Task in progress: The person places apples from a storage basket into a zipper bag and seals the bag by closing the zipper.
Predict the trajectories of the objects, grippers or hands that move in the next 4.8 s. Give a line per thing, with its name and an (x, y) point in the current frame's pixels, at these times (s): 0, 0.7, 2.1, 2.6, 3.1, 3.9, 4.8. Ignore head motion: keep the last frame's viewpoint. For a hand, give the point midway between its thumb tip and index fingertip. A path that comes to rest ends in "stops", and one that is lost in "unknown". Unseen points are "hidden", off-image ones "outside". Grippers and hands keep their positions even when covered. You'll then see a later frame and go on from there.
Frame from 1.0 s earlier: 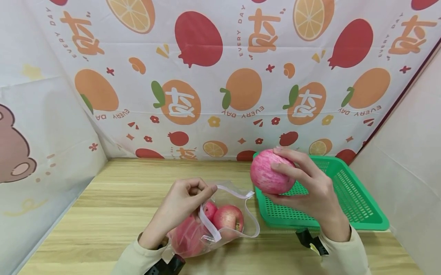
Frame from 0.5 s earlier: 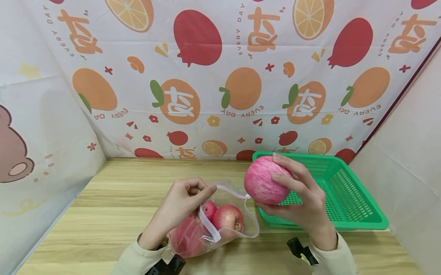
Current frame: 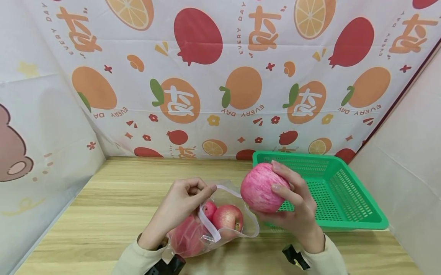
pink striped apple: (263, 188) (246, 199) (229, 207) (223, 209) (214, 209) (211, 208) (205, 207)
clear zipper bag with apples: (214, 222) (204, 224) (202, 224) (201, 224) (204, 222) (208, 220) (207, 219)
left hand: (202, 195) (202, 195) (201, 194) (200, 193) (199, 193) (198, 191) (194, 188)
right hand: (251, 199) (235, 210) (219, 215) (213, 217) (212, 213) (237, 194) (232, 204)

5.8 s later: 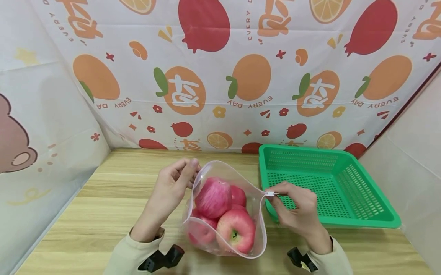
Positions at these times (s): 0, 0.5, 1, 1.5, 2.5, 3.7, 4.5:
pink striped apple: (214, 198) (223, 190) (233, 184) (235, 176) (227, 188) (222, 185) (222, 188)
clear zipper bag with apples: (225, 212) (233, 203) (245, 198) (242, 191) (234, 207) (230, 198) (234, 198)
left hand: (188, 169) (194, 169) (205, 192) (199, 182) (185, 174) (174, 157) (199, 140)
right hand: (256, 196) (268, 182) (279, 171) (277, 170) (268, 174) (267, 159) (261, 160)

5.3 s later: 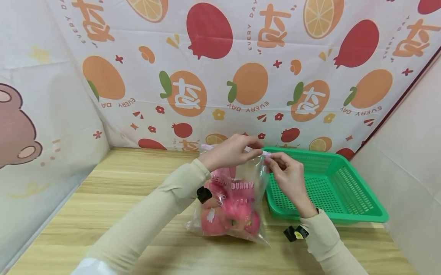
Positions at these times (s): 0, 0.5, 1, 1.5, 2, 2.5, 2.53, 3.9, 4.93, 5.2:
left hand: (252, 153) (252, 157) (253, 157) (250, 157) (246, 158) (245, 159) (245, 159) (242, 159) (237, 160) (235, 161)

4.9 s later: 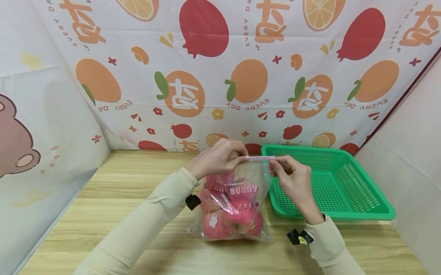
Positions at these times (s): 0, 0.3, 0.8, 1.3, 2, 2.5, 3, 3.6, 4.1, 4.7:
left hand: (237, 161) (235, 162) (234, 163) (238, 165) (234, 167) (233, 168) (232, 168) (230, 168) stops
right hand: (259, 162) (260, 163) (261, 164) (262, 165) (264, 168) stops

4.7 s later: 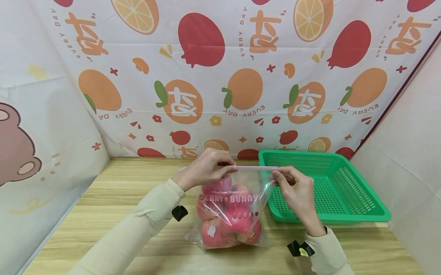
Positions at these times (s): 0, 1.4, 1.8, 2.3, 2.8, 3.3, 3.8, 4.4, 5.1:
left hand: (225, 172) (220, 172) (218, 172) (216, 171) (213, 172) (209, 171) (207, 171) stops

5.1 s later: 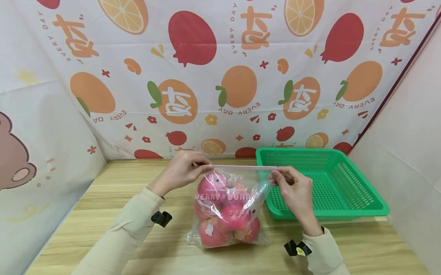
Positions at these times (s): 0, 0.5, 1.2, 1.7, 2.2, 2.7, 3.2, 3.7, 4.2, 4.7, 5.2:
left hand: (200, 170) (196, 169) (191, 172) (188, 172) (186, 172) (184, 171) (180, 170) (170, 170) (170, 169) (172, 167) (176, 164)
right hand: (261, 173) (260, 172) (258, 174) (259, 173) (259, 172) (260, 173) (260, 173) (262, 173) (258, 172) (251, 172) (247, 175)

